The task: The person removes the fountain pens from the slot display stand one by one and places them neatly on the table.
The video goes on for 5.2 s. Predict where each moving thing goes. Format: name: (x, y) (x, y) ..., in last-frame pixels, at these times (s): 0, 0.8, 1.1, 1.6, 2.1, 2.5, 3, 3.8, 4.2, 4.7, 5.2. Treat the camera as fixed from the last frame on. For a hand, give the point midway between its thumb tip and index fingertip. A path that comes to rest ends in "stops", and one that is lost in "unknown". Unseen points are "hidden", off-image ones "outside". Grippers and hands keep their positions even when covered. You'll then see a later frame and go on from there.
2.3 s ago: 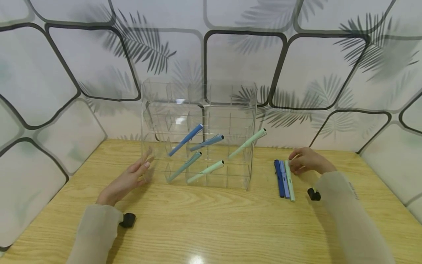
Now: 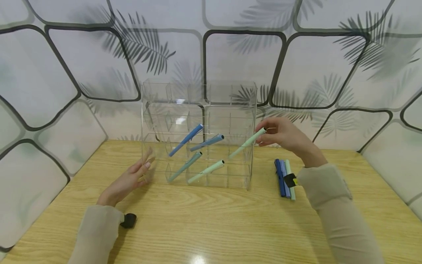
mint green fountain pen: (248, 143) (272, 128) (289, 134) (294, 143) (298, 151) (300, 157) (298, 166) (295, 178) stops
right hand: (256, 135) (283, 118) (291, 116) (294, 124) (297, 133) (297, 139) (296, 147) (292, 161) (292, 163) (291, 152) (284, 143)

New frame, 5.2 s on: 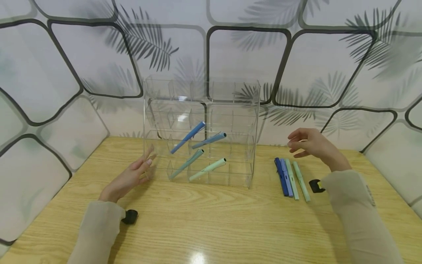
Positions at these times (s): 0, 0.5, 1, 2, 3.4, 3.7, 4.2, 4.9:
steel blue fountain pen: (210, 140) (210, 140) (210, 140) (210, 140) (219, 136) (224, 136) (233, 136) (262, 137)
right hand: (287, 142) (275, 134) (255, 132) (227, 135) (230, 133) (237, 132) (247, 133) (279, 136)

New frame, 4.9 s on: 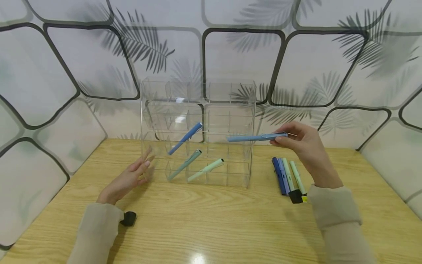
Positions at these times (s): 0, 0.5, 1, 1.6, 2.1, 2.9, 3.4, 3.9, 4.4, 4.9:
steel blue fountain pen: (258, 137) (288, 140) (315, 160) (316, 176) (300, 181) stops
right hand: (275, 135) (305, 137) (319, 140) (311, 157) (304, 166) (302, 159) (292, 128) (269, 115) (240, 110) (221, 116)

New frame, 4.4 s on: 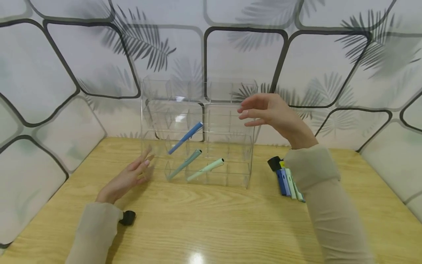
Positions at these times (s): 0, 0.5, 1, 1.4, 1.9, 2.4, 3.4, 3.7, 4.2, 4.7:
bright blue fountain pen: (185, 138) (185, 138) (185, 138) (185, 138) (185, 138) (186, 140) (193, 133) (201, 129) (214, 126) (227, 123)
right hand: (241, 110) (223, 116) (213, 119) (208, 120) (203, 124) (200, 128) (200, 130) (209, 126) (224, 123) (237, 121)

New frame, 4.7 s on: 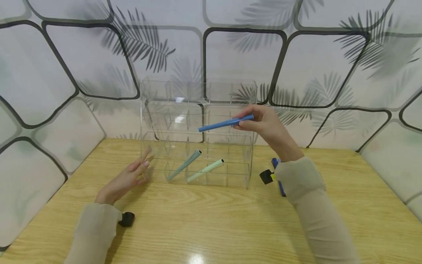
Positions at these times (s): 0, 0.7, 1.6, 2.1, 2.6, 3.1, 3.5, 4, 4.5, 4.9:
bright blue fountain pen: (226, 123) (243, 126) (266, 135) (277, 144) (291, 152) (305, 157) (309, 163) (309, 178) (305, 180) (305, 180)
right hand: (237, 121) (253, 121) (271, 119) (281, 124) (294, 134) (307, 139) (310, 146) (310, 161) (306, 160) (286, 147)

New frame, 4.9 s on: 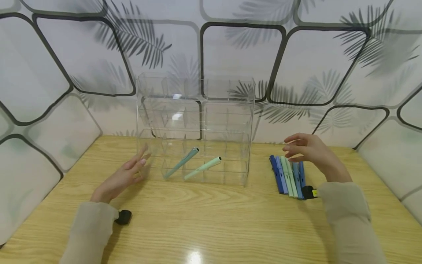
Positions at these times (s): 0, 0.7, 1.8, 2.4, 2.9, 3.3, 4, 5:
mint green fountain pen: (203, 168) (203, 168) (203, 168) (203, 168) (203, 167) (212, 158) (230, 151) (264, 150)
right hand: (284, 145) (248, 139) (220, 153) (211, 162) (210, 162) (220, 152) (241, 143) (271, 134)

